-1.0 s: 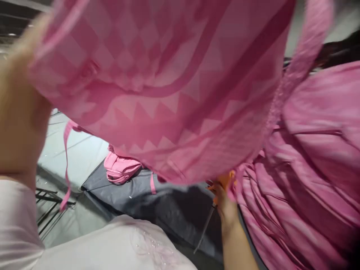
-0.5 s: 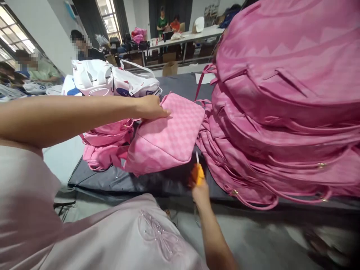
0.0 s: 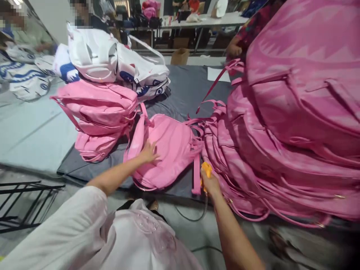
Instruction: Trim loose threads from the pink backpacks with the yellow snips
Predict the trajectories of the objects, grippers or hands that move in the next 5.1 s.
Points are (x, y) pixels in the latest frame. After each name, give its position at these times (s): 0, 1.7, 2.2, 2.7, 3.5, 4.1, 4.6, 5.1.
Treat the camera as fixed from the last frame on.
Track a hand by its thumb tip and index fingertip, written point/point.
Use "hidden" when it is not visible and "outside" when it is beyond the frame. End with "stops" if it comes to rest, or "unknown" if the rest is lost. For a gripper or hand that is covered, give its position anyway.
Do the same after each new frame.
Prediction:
yellow snips: (206, 173) hidden hidden (178, 202) (171, 192) (176, 190) (178, 198) (157, 209)
pink patterned backpack: (162, 151) (157, 147) (159, 147) (158, 148) (161, 146) (165, 141) (164, 143) (163, 144)
left hand: (163, 154)/(160, 142) (169, 185)/(171, 168) (165, 170)/(165, 163) (132, 151)/(134, 153) (136, 150)/(141, 153) (136, 147)/(149, 151) (135, 146)/(151, 151) (142, 155)/(145, 154)

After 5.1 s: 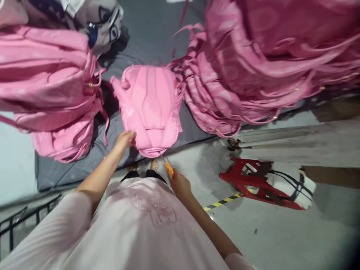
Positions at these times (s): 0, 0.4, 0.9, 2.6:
yellow snips: (169, 168) (169, 165) (173, 172) (179, 116)
pink patterned backpack: (151, 107) (152, 106) (152, 114) (145, 113)
left hand: (134, 130)/(135, 128) (156, 132)/(158, 120) (163, 161)/(163, 157) (145, 98)/(141, 108)
right hand: (166, 171)/(169, 173) (169, 167)/(168, 165) (175, 174)/(174, 168) (178, 115)/(185, 119)

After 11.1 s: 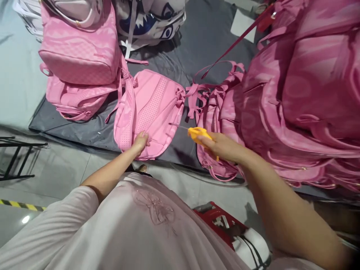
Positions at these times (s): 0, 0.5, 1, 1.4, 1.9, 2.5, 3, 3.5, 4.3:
yellow snips: (199, 135) (173, 161) (148, 153) (164, 149) (163, 153) (166, 181) (149, 177) (145, 168) (158, 171)
pink patterned backpack: (149, 114) (153, 114) (153, 111) (152, 108) (153, 103) (155, 107) (156, 109) (149, 111) (154, 115)
right hand: (202, 130)/(201, 133) (174, 164)/(177, 163) (148, 159)/(153, 156) (162, 154)/(168, 156) (160, 157)/(164, 160) (162, 183)/(163, 182) (147, 183)/(149, 184) (143, 170)/(146, 171) (155, 176)/(159, 171)

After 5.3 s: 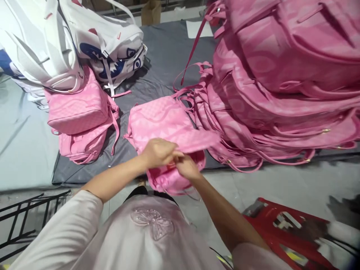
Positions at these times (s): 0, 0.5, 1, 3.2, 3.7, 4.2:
yellow snips: hidden hidden hidden (195, 161) (214, 175) (215, 141)
pink patterned backpack: (166, 139) (144, 135) (139, 134) hidden (158, 140) (170, 133)
left hand: (180, 153)/(173, 152) (152, 132)/(149, 135) (137, 122)/(137, 131) unknown

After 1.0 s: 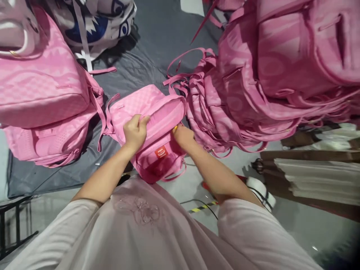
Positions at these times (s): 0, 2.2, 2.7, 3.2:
yellow snips: hidden (202, 157) (211, 165) (214, 135)
pink patterned backpack: (149, 131) hidden (157, 133) (174, 126)

